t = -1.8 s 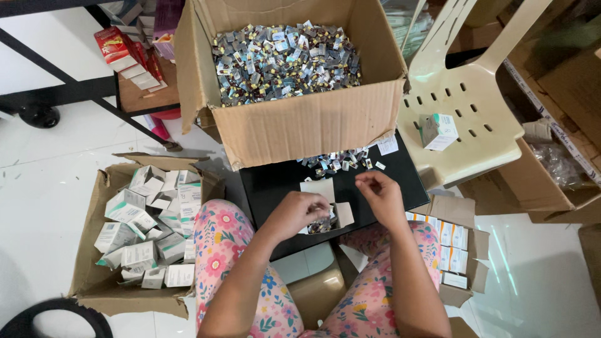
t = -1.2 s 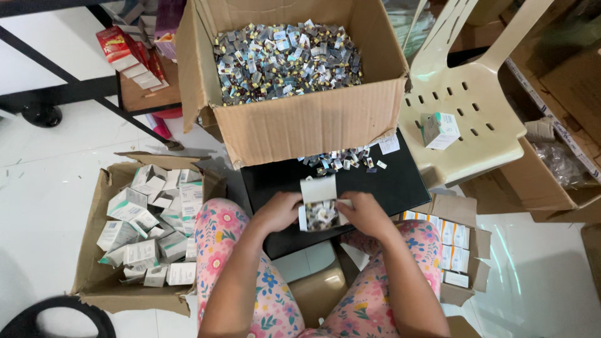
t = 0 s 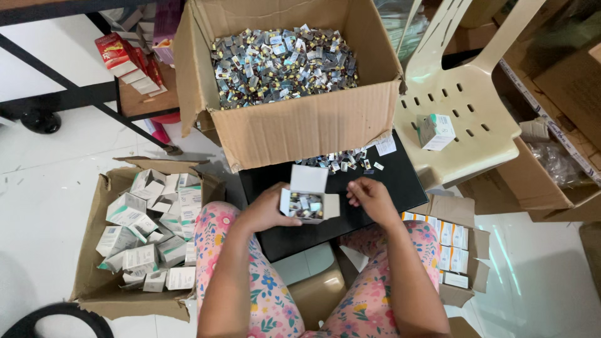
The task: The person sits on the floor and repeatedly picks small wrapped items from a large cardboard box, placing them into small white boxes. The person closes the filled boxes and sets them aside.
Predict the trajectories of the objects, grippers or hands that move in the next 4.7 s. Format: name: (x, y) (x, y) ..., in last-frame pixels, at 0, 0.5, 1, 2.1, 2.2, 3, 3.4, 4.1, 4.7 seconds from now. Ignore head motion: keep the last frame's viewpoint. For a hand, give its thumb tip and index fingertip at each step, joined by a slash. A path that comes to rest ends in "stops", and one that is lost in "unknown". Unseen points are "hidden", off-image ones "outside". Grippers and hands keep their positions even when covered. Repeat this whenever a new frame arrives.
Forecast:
small white and teal medicine box: (308, 204) (311, 203) (322, 204) (322, 205) (322, 205) (323, 209) (323, 205) (321, 204) (321, 201)
left hand: (298, 224)/(298, 193) (302, 224)/(304, 192) (299, 214)/(301, 191) (292, 185)/(293, 175) (302, 188)/(304, 178) (311, 188)/(308, 185) (320, 196)/(316, 190) (307, 192)/(308, 183) (314, 201)/(308, 192)
right hand: (350, 184)/(347, 189) (341, 184)/(335, 177) (353, 203)/(350, 199) (350, 179)/(351, 174) (341, 184)/(341, 174) (337, 178)/(339, 174) (349, 186)/(349, 183) (339, 194)/(337, 187) (332, 197)/(338, 191)

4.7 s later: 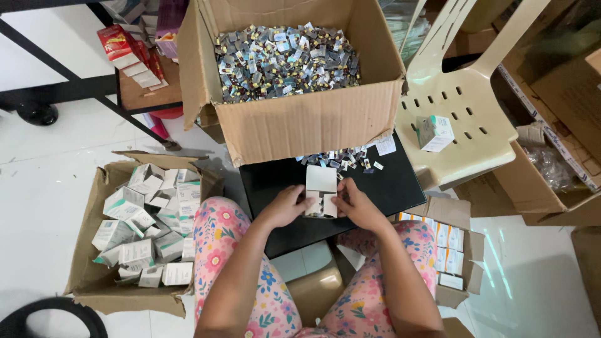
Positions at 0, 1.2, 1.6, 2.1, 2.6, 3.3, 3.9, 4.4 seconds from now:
small white and teal medicine box: (321, 202) (320, 199) (320, 199) (324, 199) (465, 154) (455, 120) hidden hidden
left hand: (314, 202)/(309, 192) (307, 209)/(312, 184) (312, 211)/(315, 192) (318, 216)/(318, 191) (332, 204)/(332, 177) (337, 191)/(337, 173) (367, 151)/(371, 136) (310, 165)/(299, 149)
right hand: (332, 199)/(338, 192) (337, 208)/(333, 200) (335, 210)/(330, 205) (330, 214)/(329, 197) (452, 162)/(471, 160) (445, 135)/(472, 122) (350, 158)/(349, 146) (338, 138)/(341, 133)

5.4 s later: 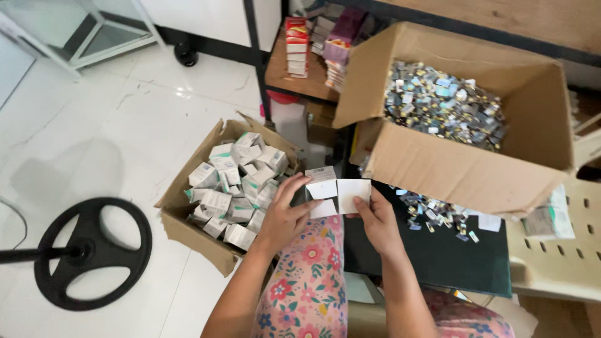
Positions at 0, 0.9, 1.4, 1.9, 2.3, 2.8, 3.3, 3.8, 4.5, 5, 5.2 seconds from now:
small white and teal medicine box: (325, 192) (317, 224) (318, 221) stops
folded paper leaflet: (489, 223) (391, 171) (384, 182) (384, 183) (310, 220) stops
left hand: (306, 210)/(318, 203) (320, 247)/(298, 204) (322, 242)/(300, 205) (324, 243)/(299, 204) (320, 243)/(299, 204) (320, 243)/(298, 204) (319, 247)/(298, 204) (317, 243)/(297, 202) (297, 78)/(285, 59) (295, 123)/(289, 82) (296, 130)/(294, 82)
right hand: (356, 197)/(349, 192) (389, 175)/(402, 170) (382, 201)/(384, 200) (389, 184)/(389, 179) (320, 239)/(311, 228) (320, 233)/(317, 228) (322, 243)/(314, 234) (321, 239)/(313, 219) (345, 123)/(342, 112) (300, 115)/(295, 76) (305, 118)/(295, 92)

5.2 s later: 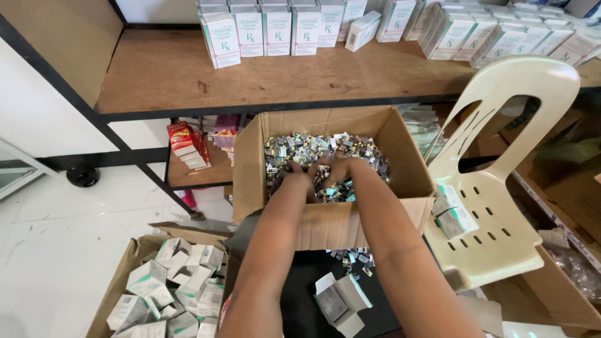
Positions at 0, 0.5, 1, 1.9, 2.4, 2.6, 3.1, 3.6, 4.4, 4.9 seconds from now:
folded paper leaflet: hidden hidden hidden hidden (359, 177) (359, 177) (359, 177) (359, 177) (359, 177) (367, 162)
handful of foil-wrapped pills: (319, 176) (322, 154) (336, 157) (407, 187) (388, 252) (366, 246) (358, 263) (359, 262) (359, 268) (359, 268)
left hand: (320, 205)/(317, 159) (317, 170)/(310, 159) (324, 162)/(316, 152) (395, 185)/(392, 178) (378, 259)/(374, 244) (367, 246)/(365, 216) (358, 245)/(358, 233) (353, 260)/(350, 238) (344, 259)/(344, 249) (341, 254)/(336, 241)
right hand: (327, 192)/(317, 166) (327, 163)/(321, 149) (345, 164)/(342, 147) (410, 178)/(415, 165) (389, 256)/(390, 249) (365, 246)/(372, 240) (356, 249)/(359, 237) (362, 254)/(365, 241) (457, 177)/(457, 168) (369, 168)/(370, 164)

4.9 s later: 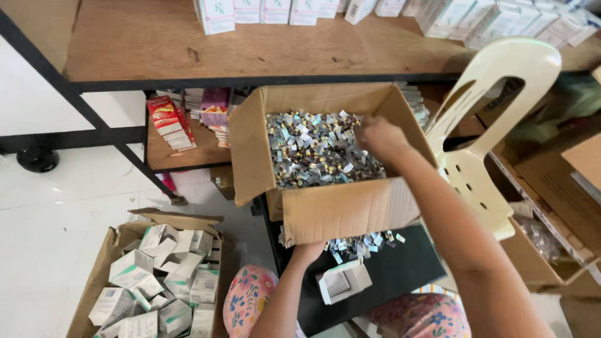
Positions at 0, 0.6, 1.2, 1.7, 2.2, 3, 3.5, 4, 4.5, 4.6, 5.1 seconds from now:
folded paper leaflet: (360, 139) (412, 233) stops
handful of foil-wrapped pills: hidden hidden (324, 159) (325, 153) (350, 146) (346, 243) (348, 246) (352, 247) (365, 247) stops
left hand: (329, 231)/(324, 218) (321, 232)/(315, 227) (301, 154)/(300, 145) (304, 158)/(305, 145) (312, 126)/(310, 115) (299, 226)/(296, 225) (331, 237)/(323, 224) (323, 235)/(319, 226) (311, 233)/(307, 220) (295, 234)/(291, 221) (153, 321)/(147, 315)
right hand: (360, 145)/(361, 141) (428, 221)/(438, 214) (324, 177)/(316, 155) (317, 162)/(316, 139) (355, 129)/(361, 120) (361, 231)/(365, 225) (336, 242)/(347, 222) (361, 228)/(358, 230) (402, 228)/(388, 218) (420, 231)/(410, 220) (359, 294)/(352, 289)

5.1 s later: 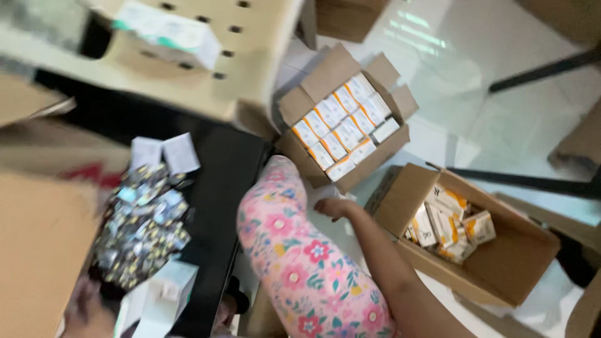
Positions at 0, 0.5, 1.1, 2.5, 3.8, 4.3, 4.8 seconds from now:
small white and teal medicine box: (160, 300) (160, 300) (160, 300) (160, 300) (228, 230) (239, 222) (242, 222)
left hand: (113, 283)/(108, 279) (117, 322)/(115, 317) (86, 313)/(83, 307) (250, 179)/(249, 167) (252, 217)/(253, 208) (254, 206)/(253, 196) (252, 209)/(252, 198)
right hand: (316, 210)/(312, 208) (283, 201)/(281, 197) (314, 205)/(306, 189) (284, 170)/(284, 162) (280, 205)/(275, 192) (283, 193)/(284, 196) (284, 200)/(286, 202)

